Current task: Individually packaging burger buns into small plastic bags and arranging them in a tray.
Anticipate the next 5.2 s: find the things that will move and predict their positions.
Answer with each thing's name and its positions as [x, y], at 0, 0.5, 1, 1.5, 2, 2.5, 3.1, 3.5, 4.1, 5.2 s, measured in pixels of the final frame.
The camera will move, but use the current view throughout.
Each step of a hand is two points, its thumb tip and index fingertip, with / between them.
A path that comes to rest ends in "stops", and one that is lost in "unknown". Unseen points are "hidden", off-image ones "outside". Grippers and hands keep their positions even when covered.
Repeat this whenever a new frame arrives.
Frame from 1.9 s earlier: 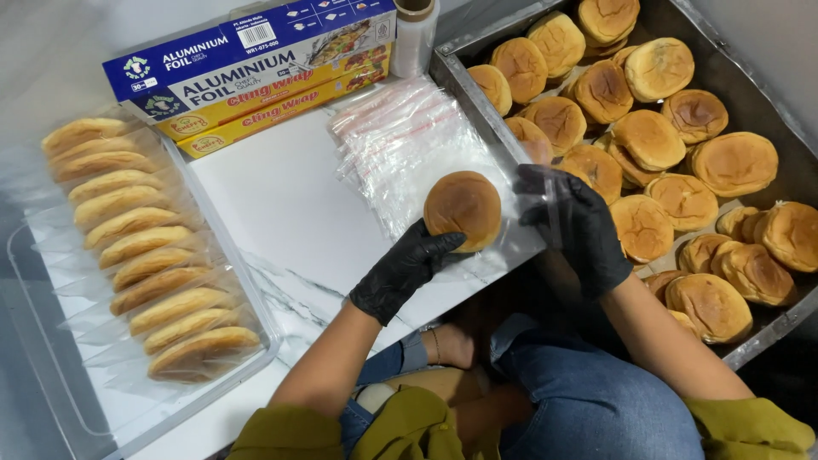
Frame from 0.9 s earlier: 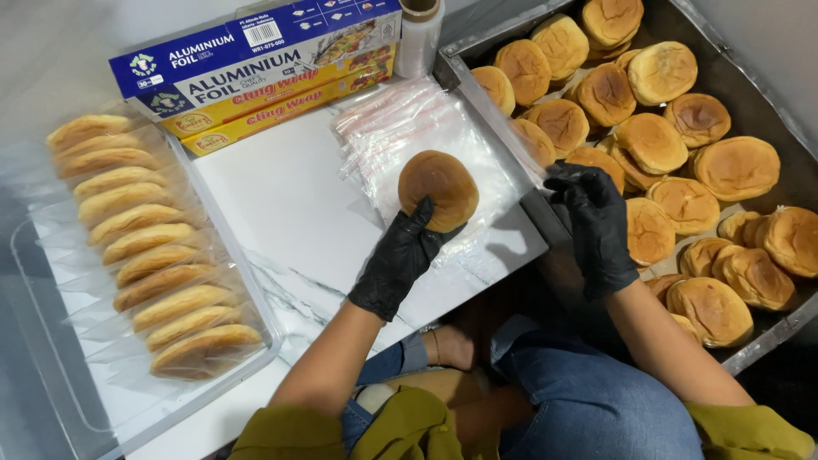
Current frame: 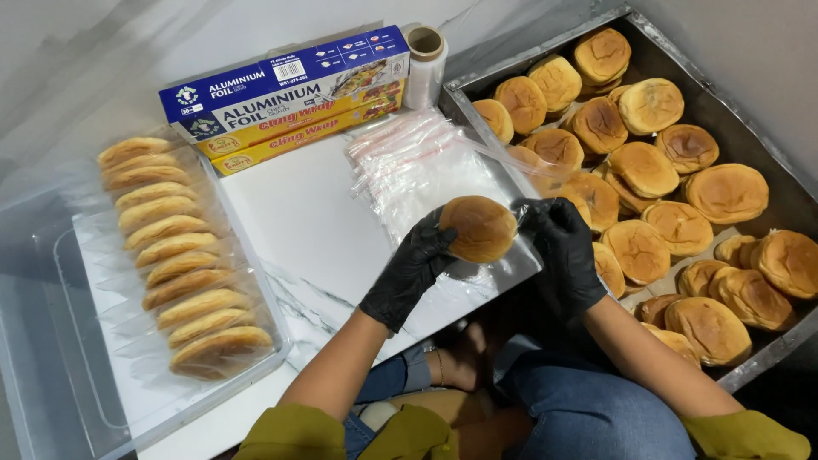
small clear plastic bag: [496, 211] [490, 220] [482, 221] [479, 222] [482, 226] [483, 226] [488, 218] [486, 217] [483, 218] [481, 229]
left hand: [456, 226]/[456, 203] [460, 243]/[452, 201] [433, 220]/[443, 200] [468, 236]/[463, 212] [467, 234]/[462, 205] [448, 214]/[458, 206] [442, 221]/[444, 209] [446, 219]/[444, 208] [439, 217]/[439, 211] [433, 221]/[424, 214]
right hand: [525, 201]/[532, 205] [470, 244]/[485, 222] [472, 253]/[486, 228] [477, 238]/[490, 216] [510, 215]/[519, 207] [526, 210]/[523, 213] [528, 204]/[530, 208] [523, 206]/[526, 205] [522, 208]/[526, 208] [522, 222]/[533, 192]

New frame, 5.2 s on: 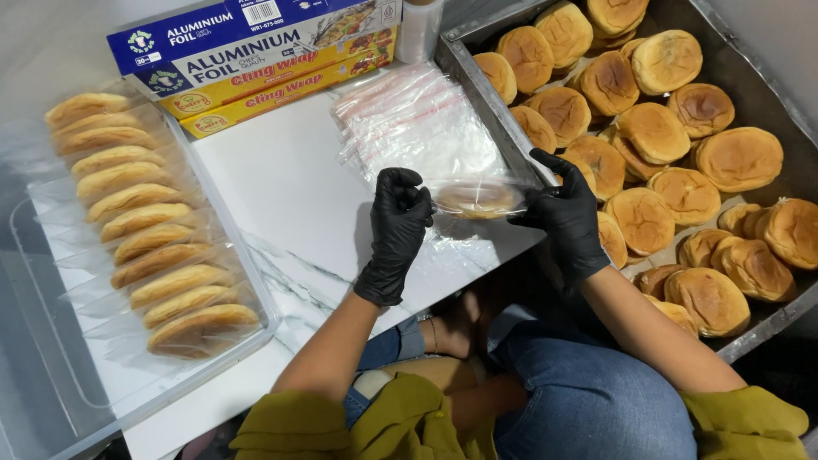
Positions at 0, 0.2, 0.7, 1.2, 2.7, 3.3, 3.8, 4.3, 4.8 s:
golden burger bun: [477, 199] [479, 202] [481, 201] [472, 196] [453, 226] [470, 232] [482, 212] [479, 220] [484, 212]
small clear plastic bag: [478, 199] [479, 204] [482, 203] [476, 199] [459, 226] [473, 232] [482, 214] stops
left hand: [426, 190]/[417, 182] [428, 201]/[431, 193] [479, 218]/[498, 204] [462, 209]/[476, 189] [448, 223]/[452, 196] [460, 223]/[459, 191] [415, 184]/[417, 149] [438, 192]/[436, 170] [409, 170]/[424, 158]
right hand: [524, 192]/[536, 158] [517, 195]/[533, 153] [519, 195]/[534, 153] [522, 188]/[526, 157] [504, 201]/[510, 192] [469, 227]/[479, 220] [482, 202]/[489, 191] [479, 208]/[480, 195] [484, 200]/[493, 193]

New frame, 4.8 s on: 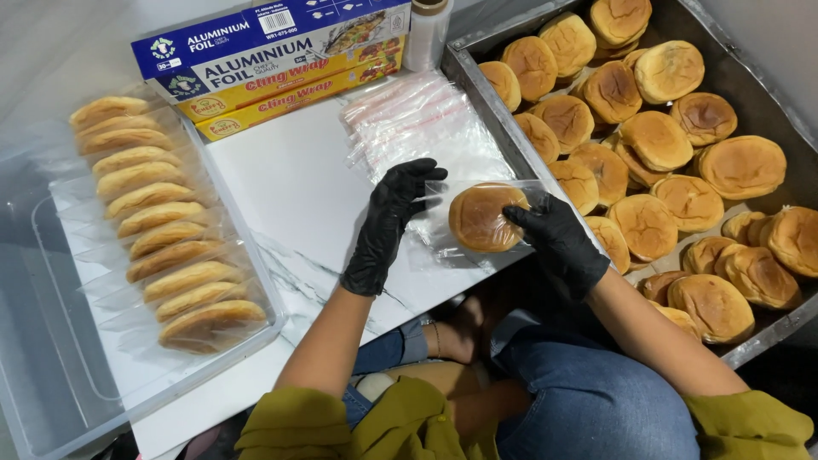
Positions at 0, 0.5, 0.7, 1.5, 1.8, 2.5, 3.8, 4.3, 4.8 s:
golden burger bun: [488, 216] [486, 223] [486, 226] [488, 215] [494, 210] [514, 195] [454, 192] stops
small clear plastic bag: [483, 220] [486, 223] [486, 226] [488, 216] [490, 211] [517, 195] [456, 198] [451, 200] [451, 202]
left hand: [415, 174]/[430, 163] [438, 185]/[427, 174] [465, 210]/[456, 188] [442, 188]/[443, 195] [428, 180]/[428, 175] [458, 205]/[452, 206] [456, 203]/[447, 195] [449, 185]/[450, 175] [450, 187]/[447, 178]
right hand: [488, 204]/[497, 197] [499, 221]/[511, 210] [489, 224]/[506, 220] [489, 207]/[506, 198] [500, 202]/[516, 193] [520, 194]/[542, 191] [492, 242]/[499, 222] [483, 260]/[485, 219] [493, 235]/[493, 225]

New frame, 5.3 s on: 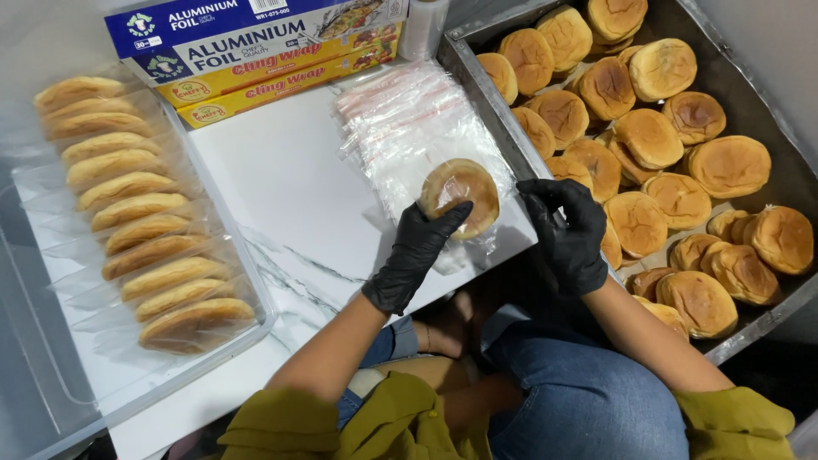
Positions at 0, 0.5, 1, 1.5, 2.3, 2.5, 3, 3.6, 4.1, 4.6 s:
golden burger bun: [460, 198] [468, 203] [469, 205] [472, 205] [495, 204] [492, 205] [480, 221] [470, 241] [459, 241] outside
small clear plastic bag: [463, 208] [468, 216] [469, 217] [471, 220] [495, 205] [494, 205] [479, 222] [476, 241] [463, 241] outside
left hand: [476, 206]/[459, 192] [491, 221]/[474, 188] [471, 200]/[470, 192] [460, 194]/[466, 202] [435, 183]/[429, 149] [432, 171]/[432, 162] [454, 221]/[455, 189] [469, 251]/[443, 227] [468, 254]/[458, 215] outside
right hand: [518, 191]/[526, 181] [475, 228]/[468, 189] [505, 250]/[466, 200] [476, 238]/[460, 222] [504, 202]/[517, 191] [497, 203]/[513, 193] [495, 222]/[493, 210] [487, 242]/[474, 219] [493, 236]/[495, 204] [523, 206]/[502, 184]

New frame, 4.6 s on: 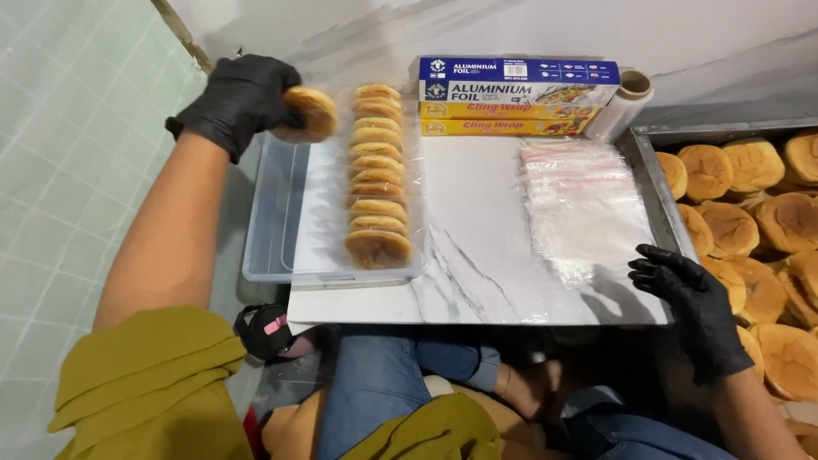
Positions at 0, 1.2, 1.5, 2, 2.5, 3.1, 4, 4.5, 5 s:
small clear plastic bag: [305, 115] [316, 109] [318, 117] [320, 116] [322, 110] [323, 116] [319, 110] stops
left hand: [296, 124]/[288, 105] [309, 114]/[306, 98] [307, 122]/[307, 104] [305, 113]/[311, 79] [304, 113]/[309, 88] [312, 122]/[322, 98] [291, 97]/[300, 84] [278, 93]/[291, 75] [531, 201]/[542, 171]
right hand: [659, 269]/[644, 249] [706, 276]/[699, 252] [714, 271]/[701, 251] [716, 270]/[703, 251] [722, 267]/[702, 250] [696, 283]/[698, 252] [697, 272]/[694, 248] [665, 289]/[677, 247] [747, 252]/[685, 238]

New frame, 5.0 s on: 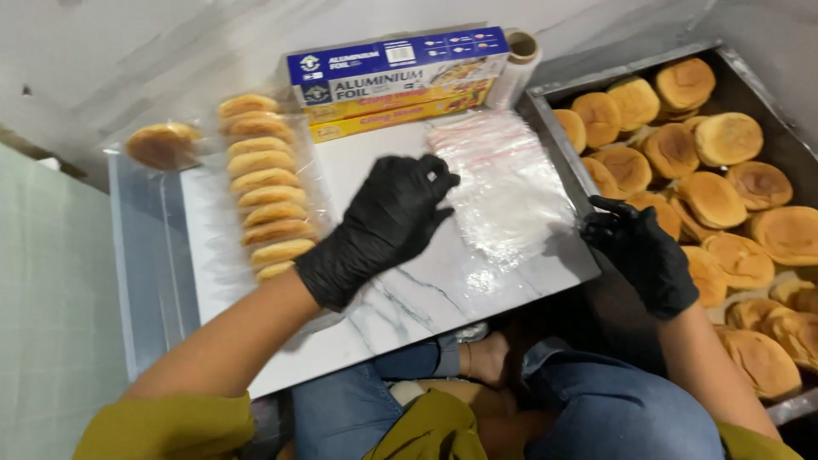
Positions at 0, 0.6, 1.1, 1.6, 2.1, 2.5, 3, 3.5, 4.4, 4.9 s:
small clear plastic bag: [505, 198] [516, 218] [536, 211] [551, 223] [537, 216] [541, 221] [541, 222] [544, 223] stops
clear plastic tray of bagged buns: [217, 243] [217, 243] [217, 243] [217, 243] [217, 243] [217, 243] [236, 235] [254, 239] [240, 235] [240, 235]
left hand: [452, 208]/[455, 177] [514, 219]/[504, 185] [497, 205]/[509, 182] [522, 218]/[536, 200] [375, 219]/[364, 173] [365, 228]/[363, 178] [365, 202]/[368, 178] [370, 216]/[386, 198] [372, 220]/[380, 185] [476, 192]/[489, 179]
right hand: [651, 207]/[597, 200] [641, 204]/[600, 197] [612, 175]/[613, 162] [561, 205]/[564, 199] [571, 200]/[571, 202] [572, 205]/[570, 206] [567, 207]/[568, 209] [569, 206]/[570, 206] [566, 213]/[565, 205] [562, 218]/[559, 212]

